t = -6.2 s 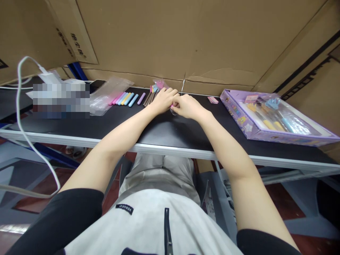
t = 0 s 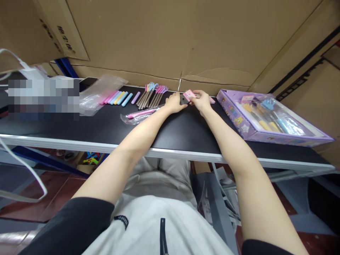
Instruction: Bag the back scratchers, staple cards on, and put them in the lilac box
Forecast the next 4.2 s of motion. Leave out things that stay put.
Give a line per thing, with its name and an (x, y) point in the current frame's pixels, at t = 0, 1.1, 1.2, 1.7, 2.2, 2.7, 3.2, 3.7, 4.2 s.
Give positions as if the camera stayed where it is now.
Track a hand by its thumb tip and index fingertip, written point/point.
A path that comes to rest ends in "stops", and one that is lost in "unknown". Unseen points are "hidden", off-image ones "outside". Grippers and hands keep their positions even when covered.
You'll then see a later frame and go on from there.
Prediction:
left hand: (186, 107)/(181, 96) (179, 97)/(181, 99) (179, 96)/(182, 99) (178, 97)/(180, 98) (185, 95)/(183, 100) (183, 95)/(182, 99) (182, 96)/(181, 100) unknown
right hand: (190, 99)/(190, 93) (189, 99)/(190, 99) (188, 98)/(190, 98) (183, 102)/(190, 100) (182, 103)/(191, 101) (184, 98)/(191, 99) (184, 100)/(187, 99) (187, 100)/(193, 98) (186, 100)/(194, 99)

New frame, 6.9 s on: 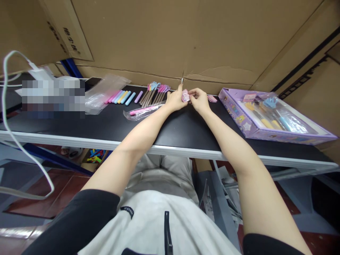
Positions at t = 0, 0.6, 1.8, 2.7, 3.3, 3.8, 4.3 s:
pink back scratcher in clear bag: (156, 108) (156, 107) (164, 82) (165, 85) (164, 85) (164, 89) (213, 79)
small pink header card: (185, 96) (187, 97) (142, 63) (139, 70) (140, 71) (145, 73) (193, 65)
left hand: (185, 102)/(186, 83) (184, 103)/(181, 89) unknown
right hand: (187, 95)/(187, 95) (192, 96)/(192, 94) (179, 96)/(183, 99) (182, 95)/(186, 95) (179, 101)/(181, 95) (175, 102)/(174, 91) (223, 91)/(220, 81)

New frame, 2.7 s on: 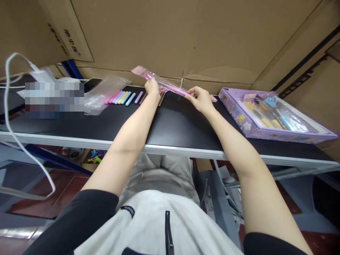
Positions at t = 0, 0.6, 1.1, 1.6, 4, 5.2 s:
pink back scratcher in clear bag: (165, 85) (164, 86) (164, 89) (213, 79) (260, 112) (260, 112)
small pink header card: (139, 71) (139, 72) (145, 74) (193, 65) hidden hidden
left hand: (154, 78)/(156, 77) (154, 80)/(156, 78) (158, 85)/(161, 82) (175, 90)/(176, 92) (149, 41)/(155, 34) (136, 85)/(137, 86)
right hand: (181, 95)/(185, 95) (179, 101)/(181, 96) (175, 102)/(174, 91) (223, 91)/(220, 80) (242, 86)/(246, 81) unknown

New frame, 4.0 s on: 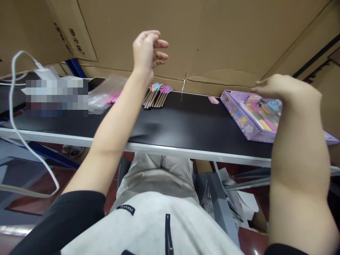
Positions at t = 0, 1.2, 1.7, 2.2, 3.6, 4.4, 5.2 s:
pink claw back scratcher with metal shaft: hidden hidden (164, 93) (176, 93) hidden (193, 82) (192, 82)
stack of clear plastic bags: (105, 94) (105, 94) (105, 94) (93, 98) stops
left hand: (155, 42)/(161, 36) (140, 85)/(140, 86) (134, 84)/(126, 87) (130, 87)/(121, 87) (132, 92)/(119, 93) (114, 85)/(111, 81) (109, 85)/(106, 81)

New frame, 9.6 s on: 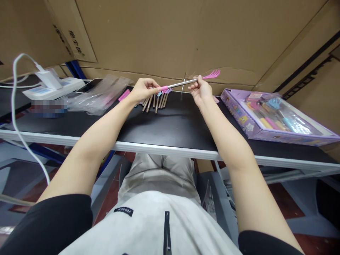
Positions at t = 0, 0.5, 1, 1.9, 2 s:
pink claw back scratcher with metal shaft: (192, 81) (189, 83) (184, 86) (177, 94) (176, 95)
pink handle grip: (161, 89) (163, 90) (168, 92) (164, 97) (164, 97)
left hand: (165, 90)/(158, 90) (169, 90)/(160, 92) (174, 91)/(164, 93) (168, 97)/(161, 99) (168, 98)/(161, 100)
right hand: (195, 67)/(192, 76) (190, 69)/(185, 80) (188, 73)/(181, 84) (172, 87)/(173, 96) (173, 91)/(172, 97)

